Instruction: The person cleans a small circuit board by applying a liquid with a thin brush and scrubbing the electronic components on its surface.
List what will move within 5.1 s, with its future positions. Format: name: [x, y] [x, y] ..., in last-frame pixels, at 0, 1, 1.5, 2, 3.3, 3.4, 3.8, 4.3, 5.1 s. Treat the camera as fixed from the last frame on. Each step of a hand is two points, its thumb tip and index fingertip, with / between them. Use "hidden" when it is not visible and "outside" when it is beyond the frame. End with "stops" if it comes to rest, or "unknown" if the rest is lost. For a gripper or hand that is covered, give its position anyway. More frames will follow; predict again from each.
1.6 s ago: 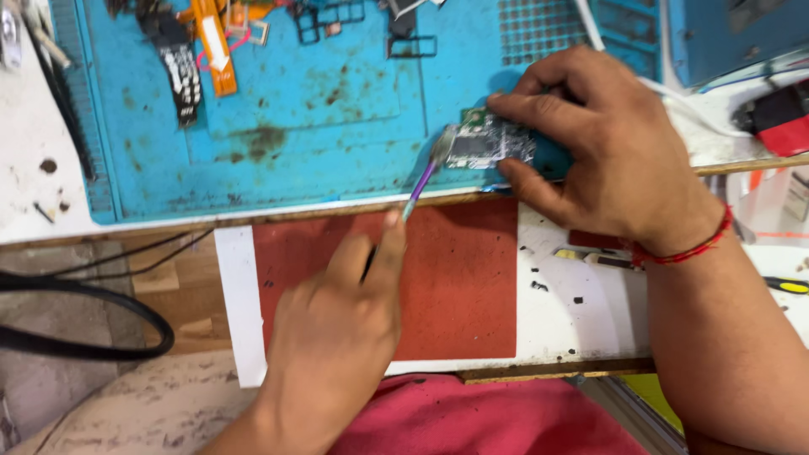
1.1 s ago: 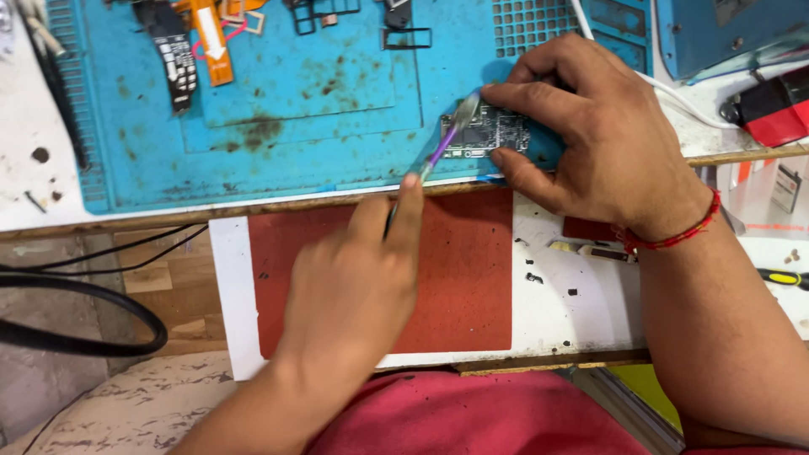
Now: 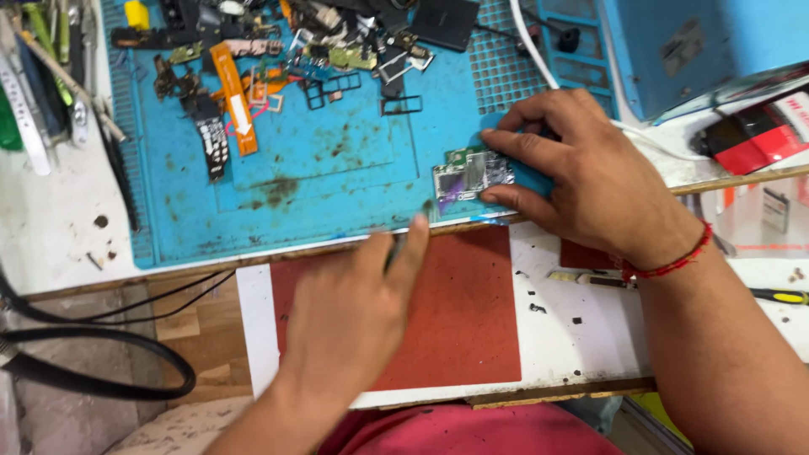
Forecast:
purple toothbrush: [430, 215] [420, 220] [391, 215] [402, 225] [427, 224] [444, 225] [432, 224] [454, 232] [407, 205]
left hand: [385, 280]/[415, 221] [389, 289]/[404, 231] [377, 271]/[379, 230] [382, 279]/[393, 238] [394, 278]/[416, 227] [407, 280]/[430, 231] [398, 287]/[421, 225] [414, 299]/[438, 237] [380, 272]/[391, 215]
right hand: [489, 200]/[483, 138] [521, 181]/[483, 136] [504, 197]/[482, 139] [508, 199]/[485, 140] [507, 198]/[487, 139] [510, 193]/[487, 134] [504, 194]/[483, 139] [505, 199]/[478, 141] [509, 203]/[485, 138]

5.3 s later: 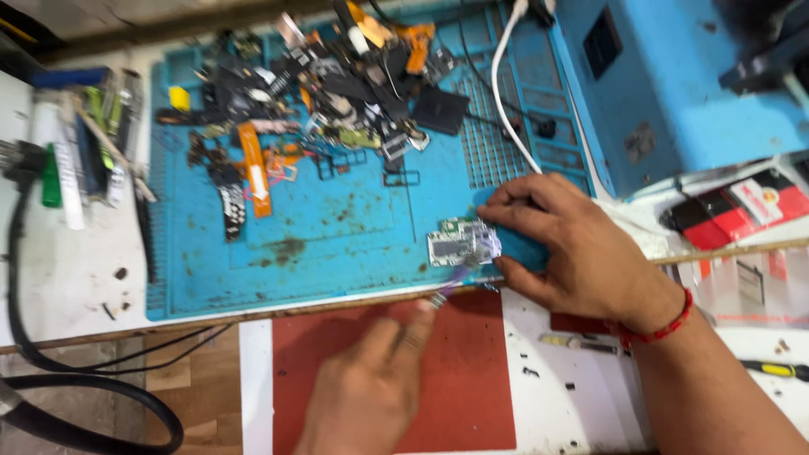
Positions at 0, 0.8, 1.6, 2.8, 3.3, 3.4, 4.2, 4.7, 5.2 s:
purple toothbrush: [439, 298] [418, 268] [400, 279] [412, 289] [415, 317] [411, 308] [408, 322] [406, 271] [407, 311]
left hand: [403, 351]/[424, 299] [390, 334]/[402, 285] [367, 353]/[380, 294] [387, 368]/[390, 302] [392, 373]/[396, 320] [388, 370]/[393, 318] [387, 368]/[389, 327] [398, 312]/[382, 301] [382, 373]/[388, 317]
right hand: [501, 263]/[482, 212] [497, 265]/[479, 215] [493, 265]/[477, 215] [487, 265]/[467, 221] [491, 257]/[470, 212] [489, 262]/[467, 219] [485, 260]/[463, 217] [486, 263]/[465, 221] [489, 265]/[469, 221]

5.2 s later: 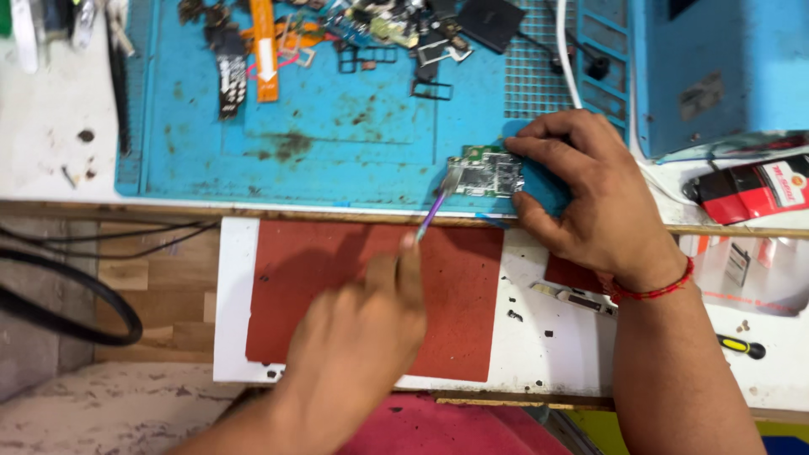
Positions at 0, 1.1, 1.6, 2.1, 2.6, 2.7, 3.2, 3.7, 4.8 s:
purple toothbrush: [421, 231] [432, 226] [436, 190] [430, 248] [446, 214] [450, 242] [468, 213] [483, 233] [441, 213]
left hand: [383, 290]/[400, 234] [413, 258]/[402, 236] [416, 223]/[402, 222] [397, 306]/[412, 244] [413, 260]/[412, 228] [412, 300]/[425, 247] [435, 257]/[440, 225] [445, 274]/[459, 231] [392, 273]/[416, 221]
right hand: [518, 199]/[511, 146] [517, 202]/[508, 154] [511, 201]/[502, 151] [524, 208]/[515, 155] [516, 202]/[504, 149] [517, 200]/[508, 147] [515, 204]/[509, 147] [539, 198]/[519, 133] [517, 201]/[511, 143]

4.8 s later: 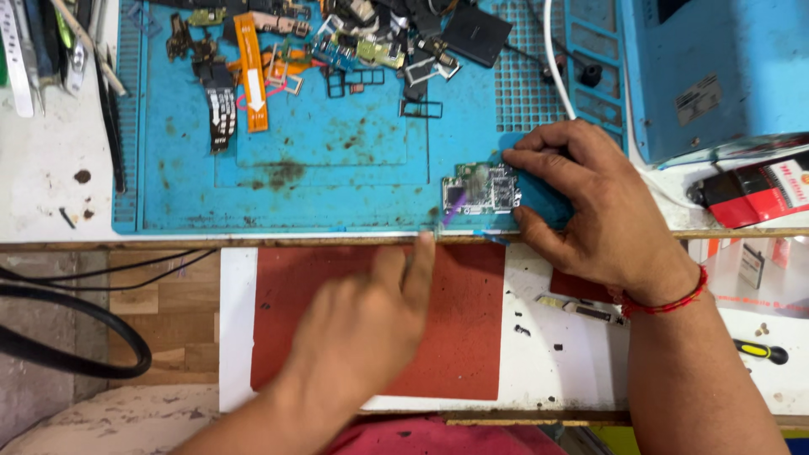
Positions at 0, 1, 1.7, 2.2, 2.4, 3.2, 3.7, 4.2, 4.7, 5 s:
purple toothbrush: [440, 227] [436, 260] [440, 258] [413, 232] [390, 213] [415, 197] [437, 190] [680, 316] [531, 246] [526, 248]
left hand: [393, 290]/[415, 236] [392, 318]/[419, 266] [391, 310]/[422, 259] [364, 286]/[396, 245] [335, 231]/[378, 217] [354, 216]/[400, 198] [379, 230]/[426, 194] [483, 305]/[470, 282] [451, 213]/[484, 162] [443, 215]/[463, 168]
right hand: [516, 214]/[507, 155] [495, 218]/[489, 162] [501, 222]/[496, 168] [500, 220]/[497, 170] [496, 219]/[495, 169] [502, 221]/[491, 169] [499, 225]/[491, 148] [637, 314]/[634, 255] [518, 297]/[534, 238] [497, 320]/[513, 245]

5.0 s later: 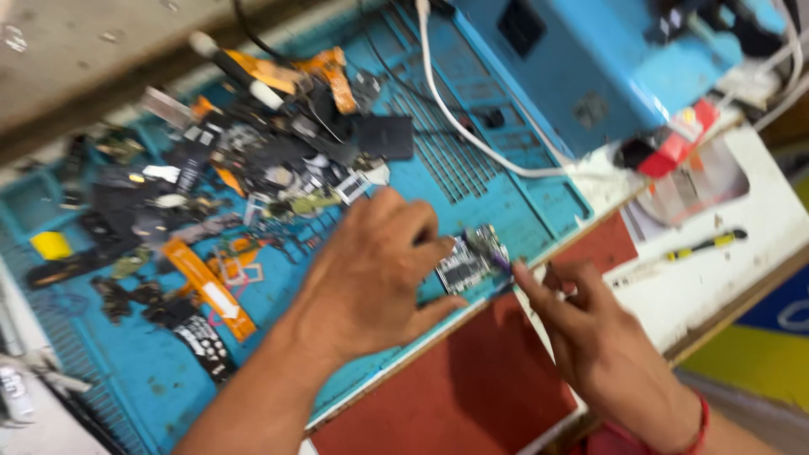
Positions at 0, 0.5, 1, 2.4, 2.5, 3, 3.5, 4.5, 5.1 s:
purple toothbrush: [521, 276] [515, 277] [500, 296] [513, 313] [530, 268] [546, 279] [546, 298] [520, 291] [520, 296]
left hand: [455, 311]/[444, 260] [451, 304]/[443, 250] [463, 294]/[445, 249] [457, 304]/[449, 254] [458, 308]/[451, 257] [470, 332]/[457, 276] [468, 335]/[449, 278] [468, 293]/[459, 251] [469, 298]/[461, 251]
right hand: [539, 349]/[512, 283] [552, 350]/[505, 286] [548, 335]/[505, 277] [569, 347]/[529, 291] [565, 350]/[529, 288] [583, 348]/[545, 303] [571, 354]/[525, 307] [573, 330]/[528, 271] [573, 343]/[524, 281]

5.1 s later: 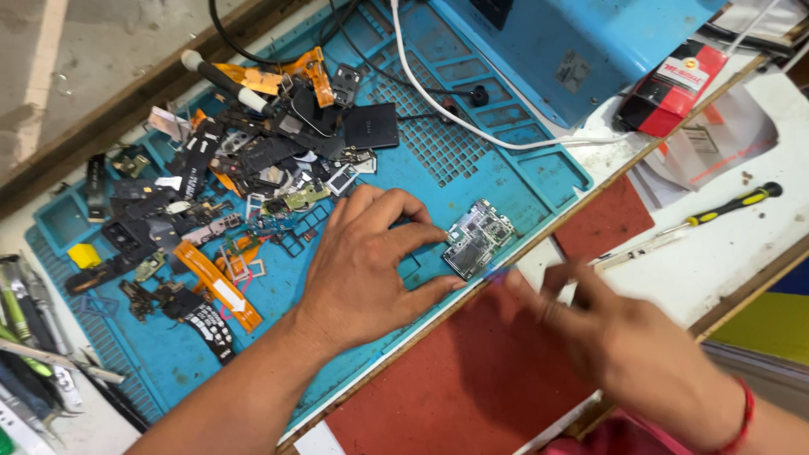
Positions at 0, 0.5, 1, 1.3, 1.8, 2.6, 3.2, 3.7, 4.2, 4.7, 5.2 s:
purple toothbrush: [516, 279] [509, 255] [509, 244] [508, 240] [529, 199] [522, 243] [509, 281] [525, 269] [513, 307] [534, 282] [539, 243]
left hand: [453, 285]/[441, 239] [476, 282]/[444, 231] [479, 285]/[452, 232] [477, 286]/[449, 232] [477, 286]/[449, 232] [475, 290]/[447, 231] [473, 292]/[450, 233] [473, 294]/[448, 234] [473, 298]/[449, 236] [474, 306]/[446, 245] [477, 306]/[452, 243]
right hand: [576, 324]/[516, 264] [576, 270]/[501, 245] [588, 246]/[502, 228] [584, 230]/[499, 213] [602, 214]/[511, 191] [591, 251]/[508, 222] [570, 353]/[522, 274] [571, 334]/[528, 254] [572, 363]/[519, 290] [575, 335]/[535, 271] [591, 299]/[546, 234]

